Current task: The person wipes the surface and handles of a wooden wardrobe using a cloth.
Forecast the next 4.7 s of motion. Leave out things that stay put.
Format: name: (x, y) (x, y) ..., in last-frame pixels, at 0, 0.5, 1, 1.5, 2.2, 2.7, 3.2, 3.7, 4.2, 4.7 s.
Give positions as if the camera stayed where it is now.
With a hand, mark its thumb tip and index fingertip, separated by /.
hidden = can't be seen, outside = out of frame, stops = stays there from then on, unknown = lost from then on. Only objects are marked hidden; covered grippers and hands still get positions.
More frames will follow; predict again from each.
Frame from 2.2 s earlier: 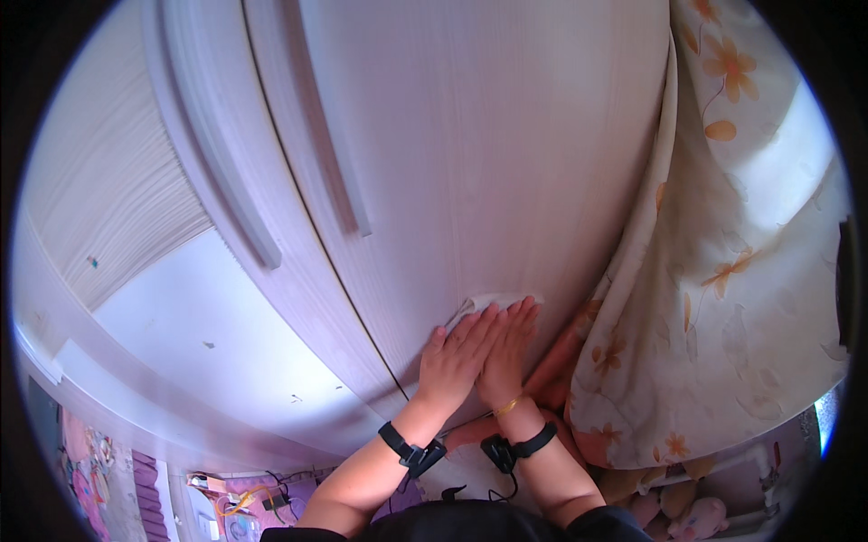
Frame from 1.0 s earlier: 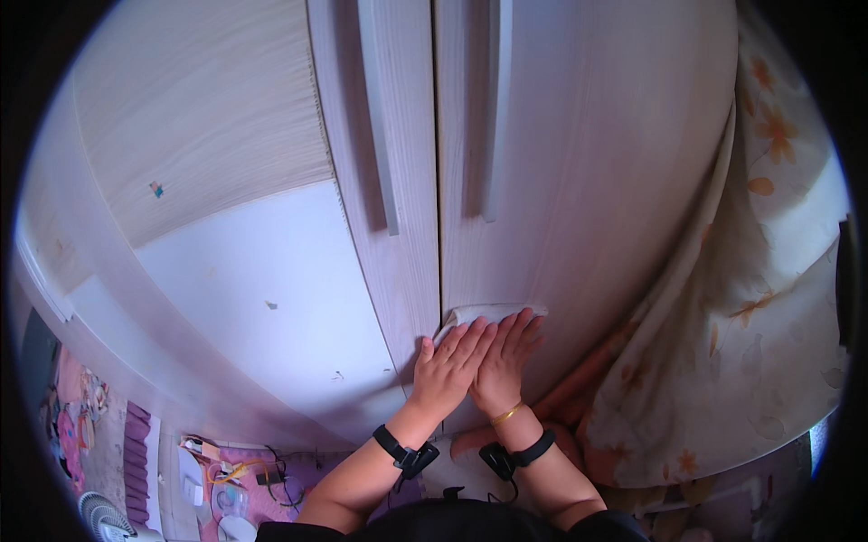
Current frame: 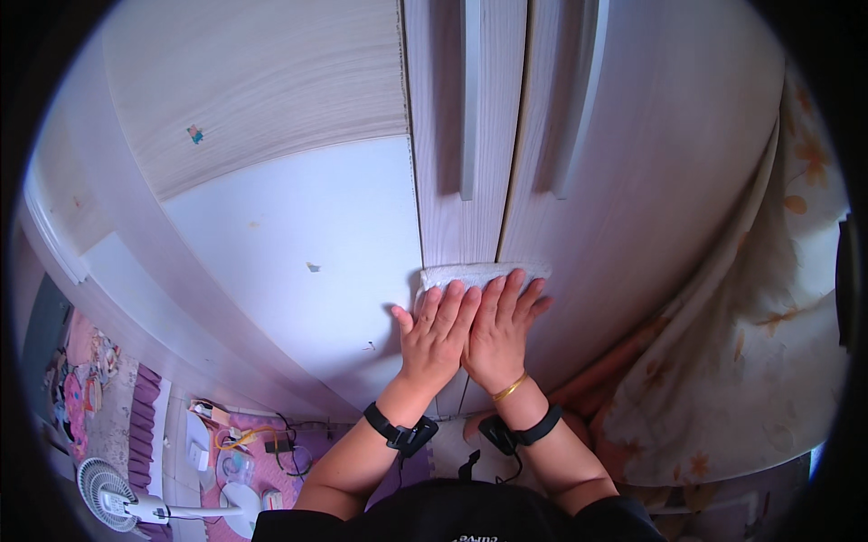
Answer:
white cleaning cloth: (483, 279) (470, 261) (454, 269) (450, 301) (414, 291) (391, 298) (370, 307) (345, 308) (324, 298) (313, 303)
left hand: (461, 316)/(475, 286) (456, 309)/(459, 273) (443, 318)/(445, 286) (439, 334)/(442, 308) (416, 329)/(410, 302) (393, 336)/(380, 311) (377, 336)/(364, 314) (352, 336)/(339, 311) (333, 329)/(315, 305) (324, 339)/(305, 315)
right hand: (470, 310)/(500, 272) (461, 308)/(476, 264) (452, 318)/(463, 279) (447, 333)/(456, 299) (420, 329)/(425, 293) (397, 334)/(396, 301) (379, 336)/(372, 304) (357, 334)/(346, 302) (335, 329)/(323, 295) (322, 336)/(313, 304)

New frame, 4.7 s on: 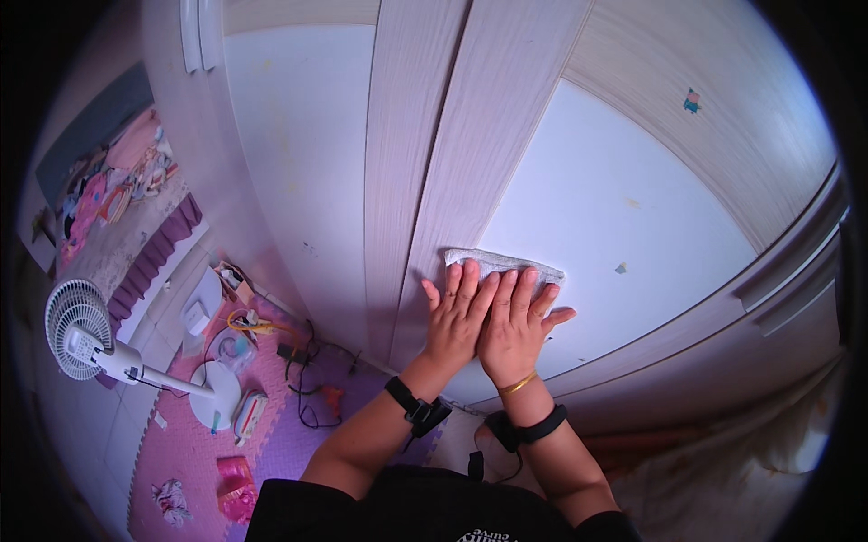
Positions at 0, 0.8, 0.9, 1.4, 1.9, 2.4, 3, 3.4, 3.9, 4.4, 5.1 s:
white cleaning cloth: (503, 267) (454, 268) (457, 267) (450, 276) (451, 275) (443, 275) (449, 280) (457, 287) (456, 295) (482, 296) (523, 299)
left hand: (485, 305)/(488, 273) (451, 303)/(442, 271) (453, 305)/(443, 271) (461, 298)/(448, 269) (467, 289)/(457, 264) (474, 288)/(455, 258) (477, 291)/(466, 256) (494, 313)/(464, 267) (494, 319)/(467, 274) unknown
right hand: (495, 304)/(510, 270) (455, 304)/(460, 271) (456, 306)/(460, 272) (433, 323)/(458, 282) (440, 321)/(463, 282) (439, 325)/(469, 278) (460, 348)/(474, 310) (475, 369)/(488, 332) (473, 384)/(484, 346) (480, 410)/(481, 380) (488, 419)/(485, 395)

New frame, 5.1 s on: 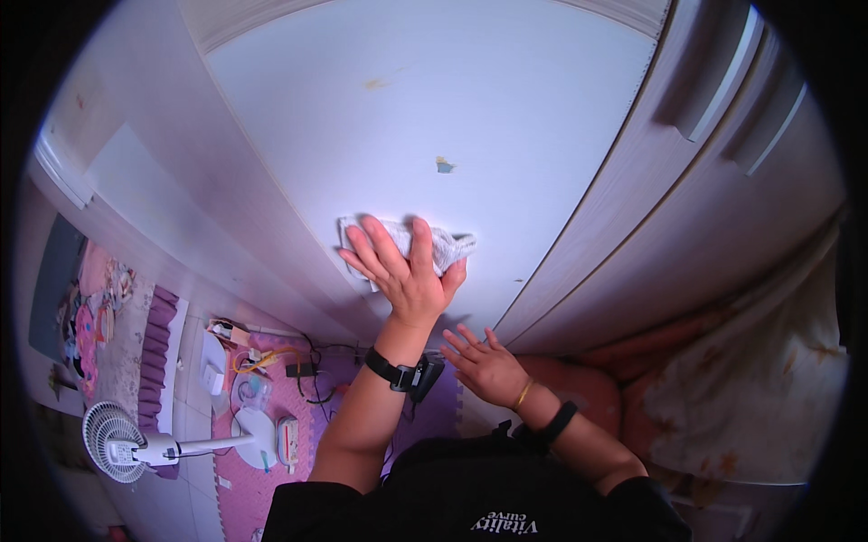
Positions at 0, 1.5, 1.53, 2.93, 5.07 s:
white cleaning cloth: (406, 247) (477, 275) (480, 273) (542, 261) (579, 278)
left hand: (466, 262)/(417, 216) (517, 295)/(515, 258) (520, 293)/(518, 256) (578, 284)/(589, 248) (591, 301)/(619, 288)
right hand: (462, 373)/(448, 349) (484, 381)/(474, 355) (485, 381)/(475, 354) (500, 379)/(495, 351) (534, 374)/(537, 346)

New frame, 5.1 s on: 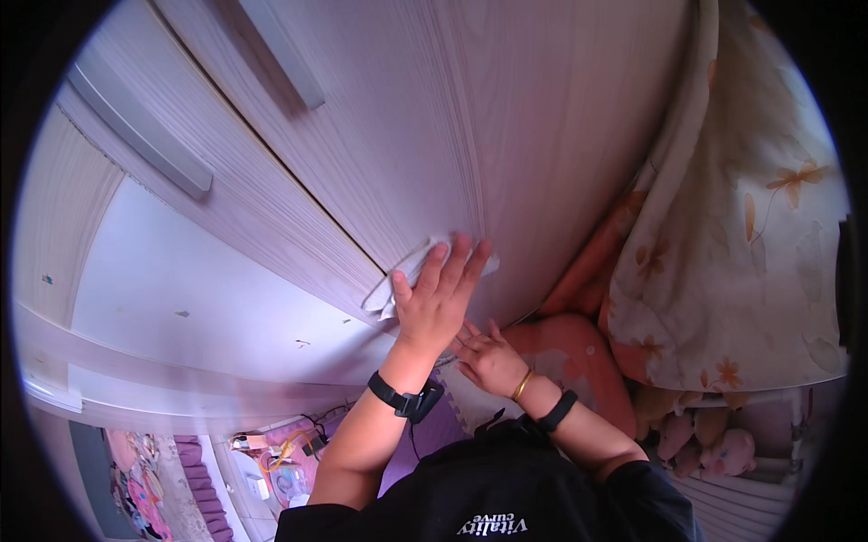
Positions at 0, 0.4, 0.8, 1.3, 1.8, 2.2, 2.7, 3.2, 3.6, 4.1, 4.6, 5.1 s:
white cleaning cloth: (429, 270) (441, 285) (450, 255) (465, 242) (479, 240) (486, 262) (499, 251) (505, 241) (517, 225) (532, 229) (523, 234) (496, 263)
left hand: (461, 281)/(477, 255) (471, 278)/(490, 250) (488, 252)/(505, 220) (499, 257)/(523, 225) (511, 259)/(533, 229) (512, 268)/(538, 238) (528, 251)/(553, 225) (538, 244)/(557, 215) (551, 237)/(567, 208) (554, 248)/(572, 222) (548, 254)/(567, 228) (518, 278)/(538, 248)
right hand: (462, 370)/(449, 344) (463, 368)/(451, 343) (473, 358)/(461, 332) (483, 354)/(472, 327) (486, 350)/(478, 322) (490, 346)/(482, 315) (494, 341)/(489, 311) (493, 343)/(487, 314) (496, 339)/(493, 314) (508, 339)/(504, 317) (504, 342)/(500, 317) (502, 341)/(498, 322)

